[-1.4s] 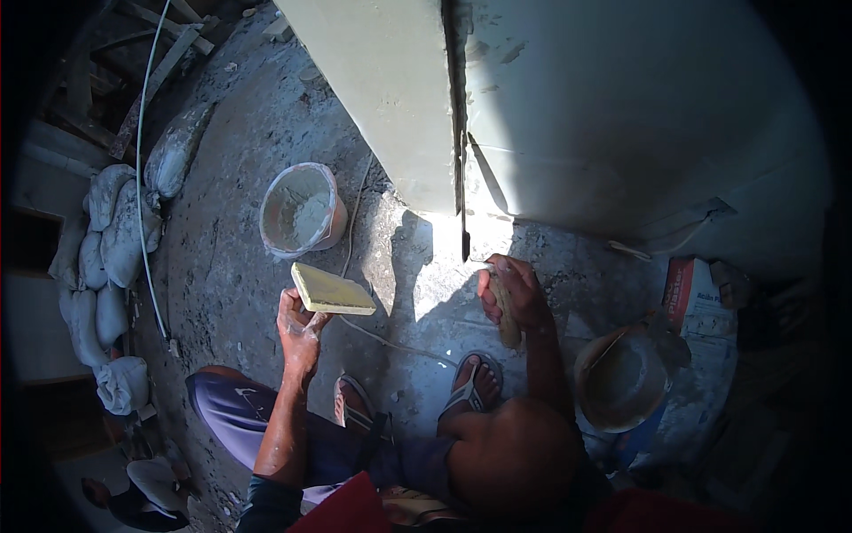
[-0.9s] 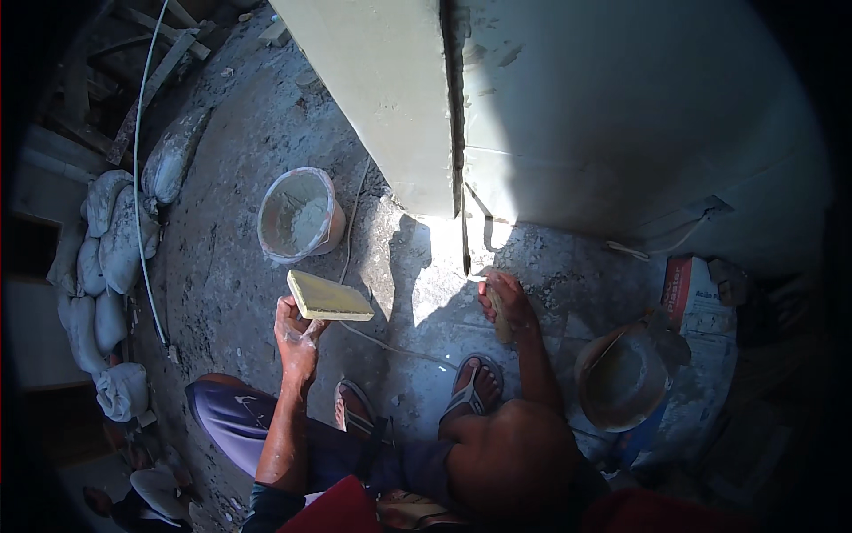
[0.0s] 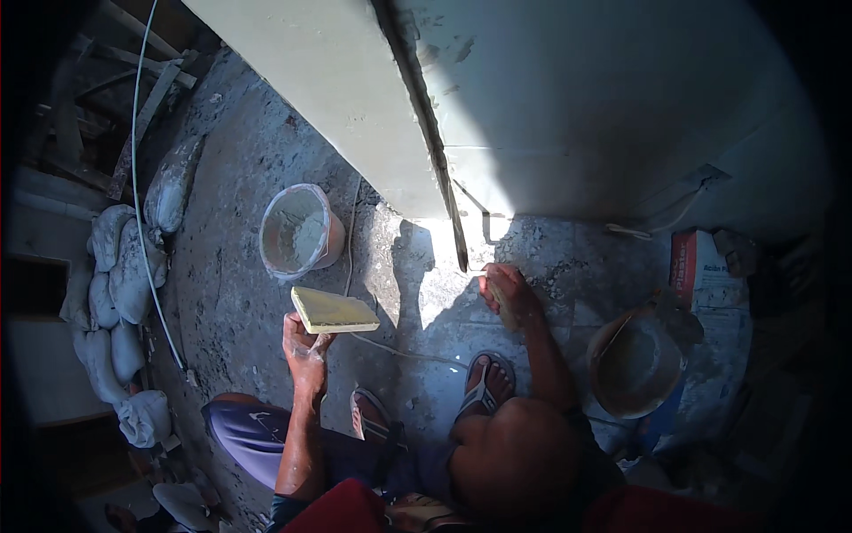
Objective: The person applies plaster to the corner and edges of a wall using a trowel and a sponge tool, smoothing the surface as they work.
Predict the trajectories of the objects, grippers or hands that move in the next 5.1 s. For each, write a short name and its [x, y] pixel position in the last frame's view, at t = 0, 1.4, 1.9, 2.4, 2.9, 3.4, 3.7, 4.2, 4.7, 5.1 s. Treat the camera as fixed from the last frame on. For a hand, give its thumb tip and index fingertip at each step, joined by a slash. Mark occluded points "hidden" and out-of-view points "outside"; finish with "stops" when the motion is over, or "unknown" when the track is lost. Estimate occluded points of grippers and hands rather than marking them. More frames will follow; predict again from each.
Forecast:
wooden-handled metal trowel: [463, 259] [433, 237] [469, 250] [453, 255] [391, 225] [312, 227] [315, 236] [281, 214] [307, 219] [242, 272]
yellow rectangular plastering float: [333, 312] [328, 311] [327, 312] [316, 307] [184, 305] [194, 295] [205, 296] [230, 280] [191, 301] [196, 292]
left hand: [334, 324]/[314, 312] [330, 322]/[311, 307] [328, 323]/[309, 304] [317, 320]/[295, 309] [184, 317]/[172, 311] [190, 300]/[184, 299] [201, 304]/[192, 298] [223, 293]/[218, 272] [192, 314]/[184, 292] [203, 315]/[189, 292]
right hand: [488, 258]/[483, 276] [466, 244]/[464, 263] [482, 266]/[474, 284] [494, 253]/[483, 285] [448, 261]/[461, 244] [315, 226]/[323, 221] [320, 229]/[332, 233] [309, 246]/[306, 234] [327, 250]/[323, 230] [272, 297]/[268, 303]

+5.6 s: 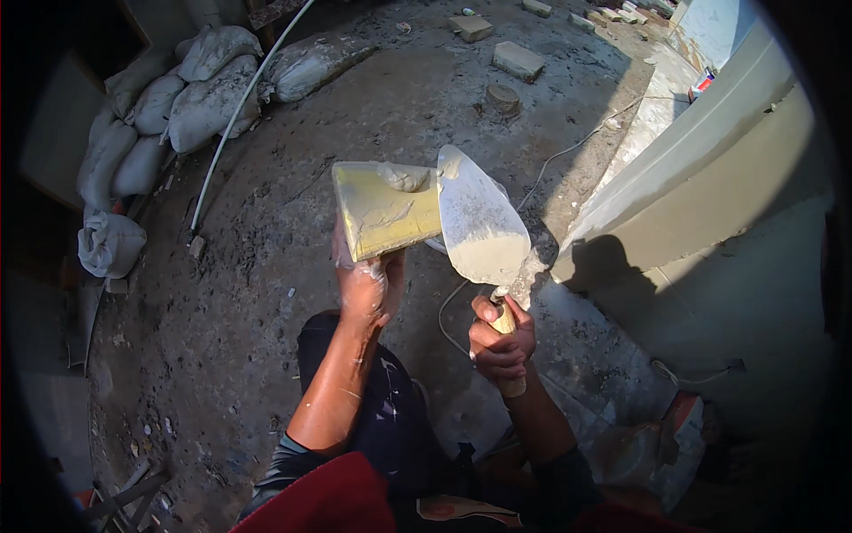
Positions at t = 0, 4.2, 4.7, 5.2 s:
wooden-handled metal trowel: [491, 256] [565, 319] [570, 324] [579, 317]
yellow rectangular plastering float: [389, 207] hidden hidden [499, 271]
right hand: [505, 287]/[494, 310] [570, 333]/[557, 345] [575, 336]/[564, 348] [591, 336]/[579, 350]

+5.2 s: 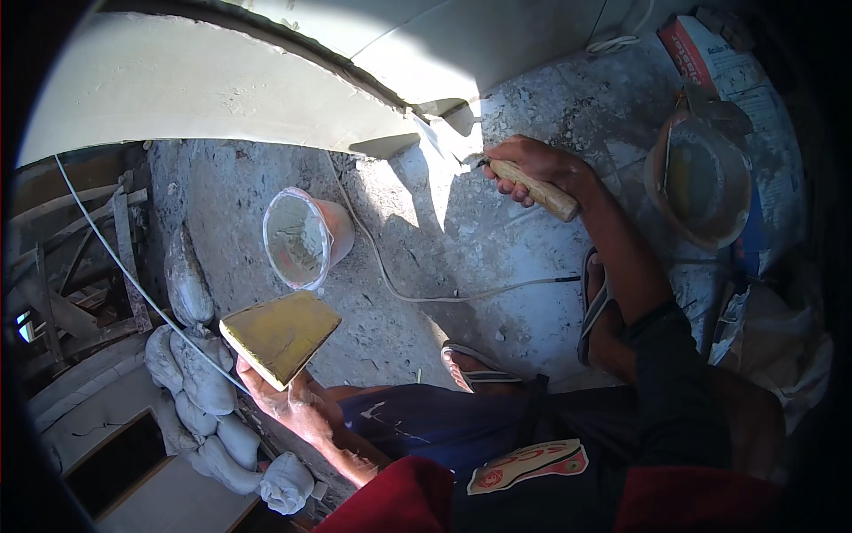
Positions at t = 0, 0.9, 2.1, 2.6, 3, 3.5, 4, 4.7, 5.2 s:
wooden-handled metal trowel: [447, 156] [422, 145] [446, 156] [367, 103] [413, 67] [382, 74] [303, 31] hidden hidden
yellow rectangular plastering float: [278, 336] [282, 338] [284, 316] [292, 308] [295, 298] [290, 299] [295, 291] [312, 229] [330, 202]
left hand: [302, 357]/[248, 338] [303, 351]/[254, 341] [300, 325]/[257, 317] [309, 322]/[265, 315] [314, 316]/[273, 304] [309, 315]/[272, 306] [313, 310]/[277, 301] [324, 242]/[295, 235] [332, 216]/[320, 211]
right hand: [484, 147]/[495, 172] [471, 141]/[461, 158] [485, 150]/[492, 173] [415, 82]/[443, 110] [463, 56]/[470, 86] [427, 59]/[441, 91] [379, 2]/[394, 51] unknown

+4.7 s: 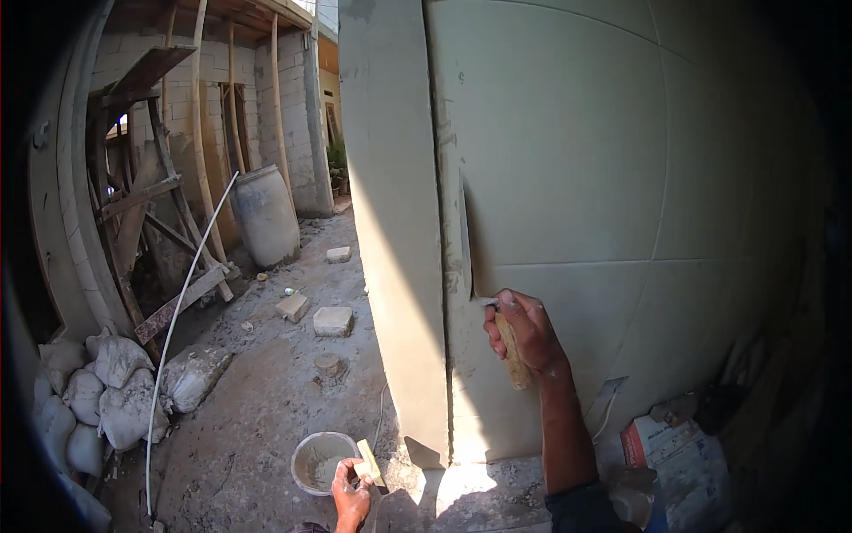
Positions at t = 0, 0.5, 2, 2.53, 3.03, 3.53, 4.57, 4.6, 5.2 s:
wooden-handled metal trowel: [473, 273] [449, 74] [436, 182] [426, 398] [521, 485] [520, 425] [471, 166] [472, 157] [489, 239]
yellow rectangular plastering float: [370, 466] [381, 463] [350, 438] [378, 394] [345, 355] [413, 376] [374, 406] [376, 402] [391, 397]
left hand: [368, 477]/[361, 462] [376, 470]/[372, 463] [349, 452]/[334, 431] [390, 412]/[362, 395] [353, 366]/[322, 358] [417, 387]/[393, 367] [378, 415]/[355, 401] [378, 411]/[357, 397] [395, 406]/[373, 391]
right hand: [503, 289]/[492, 317] [490, 73]/[488, 105] [473, 180]/[473, 218] [476, 402]/[472, 430] [528, 455]/[517, 459] [544, 447]/[538, 470] [509, 187]/[500, 219] [516, 172]/[507, 205] [524, 258]/[517, 284]

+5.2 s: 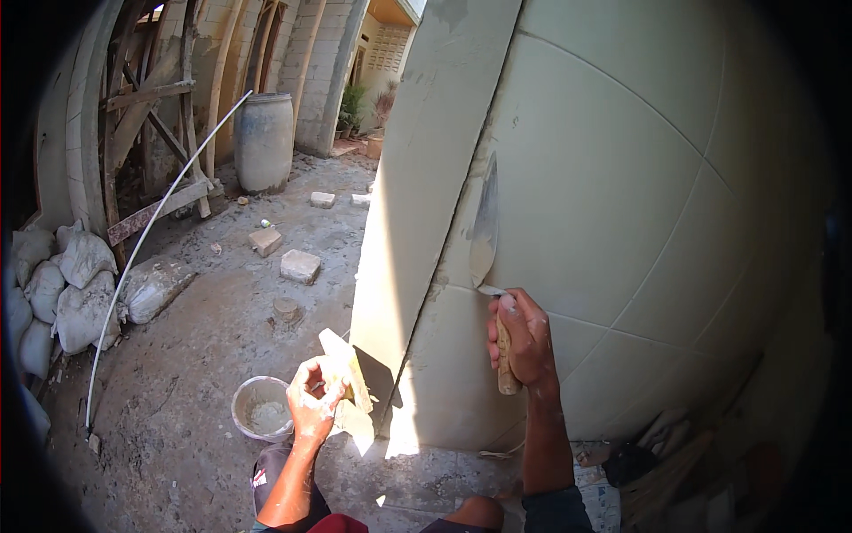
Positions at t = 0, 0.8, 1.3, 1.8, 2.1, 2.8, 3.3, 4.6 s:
wooden-handled metal trowel: [482, 261] [530, 237] [490, 305] [462, 258] [426, 260] [433, 380] [425, 378] [392, 409]
yellow rectangular plastering float: [345, 369] [460, 108] [411, 205] [340, 364] [326, 318] [406, 237] [342, 402] [354, 361]
left hand: [347, 379]/[330, 359] [469, 94]/[470, 53] [414, 197]/[397, 171] [342, 367]/[332, 351] [328, 321]/[319, 302] [410, 233]/[407, 210] [336, 401]/[329, 391] [357, 372]/[350, 357]
right hand: [507, 292]/[491, 309] [553, 273]/[529, 293] [513, 337]/[495, 354] [491, 285]/[475, 306] [449, 284]/[446, 297] [456, 398]/[447, 407] [448, 396]/[441, 404] [412, 426]/[406, 428]

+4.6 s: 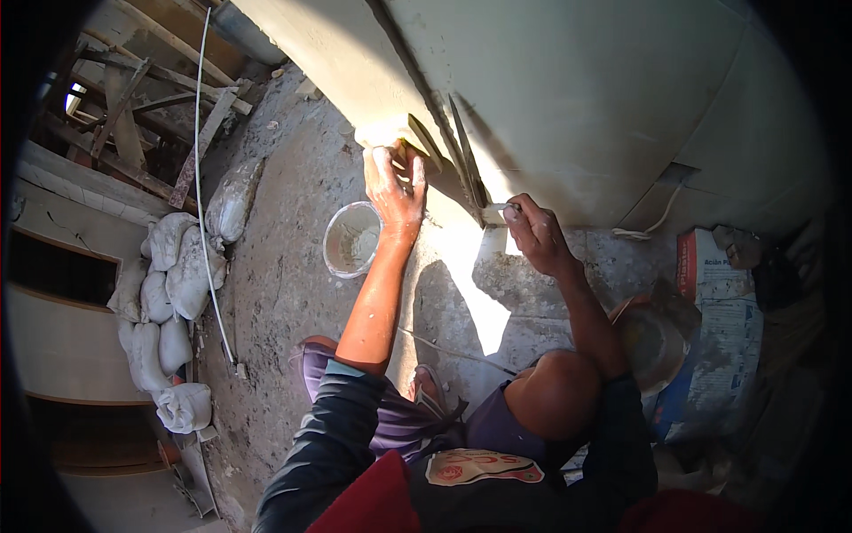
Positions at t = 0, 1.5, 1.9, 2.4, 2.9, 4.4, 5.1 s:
wooden-handled metal trowel: [478, 189] [495, 168] [451, 88] [468, 75] [417, 43] [491, 210] [475, 86]
yellow rectangular plastering float: [403, 143] [332, 239] [349, 239] [344, 237] [342, 240] [330, 124] [382, 194]
left hand: [415, 154]/[395, 139] [342, 255]/[326, 246] [356, 246]/[339, 239] [350, 245]/[334, 237] [348, 247]/[334, 238] [327, 137]/[294, 138] [384, 207]/[372, 197]
right hand: [508, 207]/[506, 211] [516, 190]/[512, 202] [482, 106]/[493, 128] [490, 113]/[497, 121] [438, 87]/[457, 93] [548, 246]/[534, 290] [526, 119]/[512, 160]

